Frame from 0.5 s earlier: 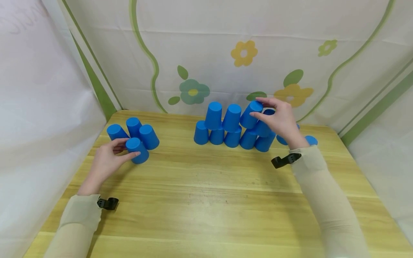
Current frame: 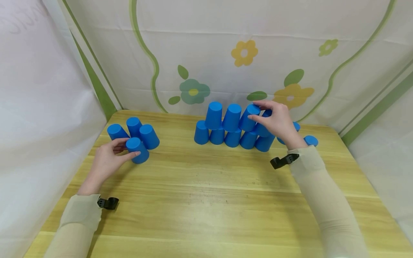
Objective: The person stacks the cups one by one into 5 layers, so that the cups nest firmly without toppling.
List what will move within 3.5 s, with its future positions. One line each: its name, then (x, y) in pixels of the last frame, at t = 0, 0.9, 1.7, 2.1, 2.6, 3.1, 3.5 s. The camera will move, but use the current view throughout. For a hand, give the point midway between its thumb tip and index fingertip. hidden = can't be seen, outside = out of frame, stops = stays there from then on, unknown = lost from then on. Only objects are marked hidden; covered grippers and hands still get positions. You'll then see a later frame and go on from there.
blue plastic cup: (137, 150) (138, 150) (165, 133) (183, 123) (199, 113) (214, 98) hidden
right hand: (253, 109) (253, 111) (256, 110) (269, 107) (290, 113) (314, 128) unknown

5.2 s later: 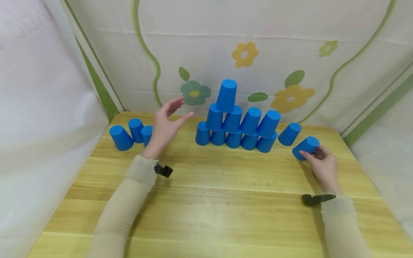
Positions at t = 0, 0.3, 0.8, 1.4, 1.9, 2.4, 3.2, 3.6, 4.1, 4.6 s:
blue plastic cup: (306, 148) (305, 148) (307, 143) (309, 122) (290, 108) (272, 101) stops
blue plastic cup: (148, 135) (148, 135) (148, 135) (148, 135) (148, 135) (152, 139) (154, 140) (162, 136) (181, 139) (202, 144)
left hand: (187, 105) (162, 117) (145, 124) (146, 128) (147, 131) (147, 135) (148, 136) (160, 134) (179, 136) (201, 141)
right hand: (310, 148) (310, 149) (312, 142) (314, 122) (293, 108) (276, 99) (274, 99) (276, 101) (290, 107) (299, 118)

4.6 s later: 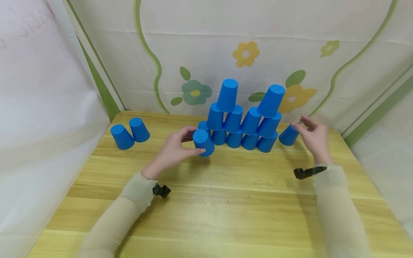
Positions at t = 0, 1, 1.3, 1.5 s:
blue plastic cup: (203, 143) (237, 123) (241, 110) (244, 95)
left hand: (202, 141) (235, 121) (237, 103) (237, 86)

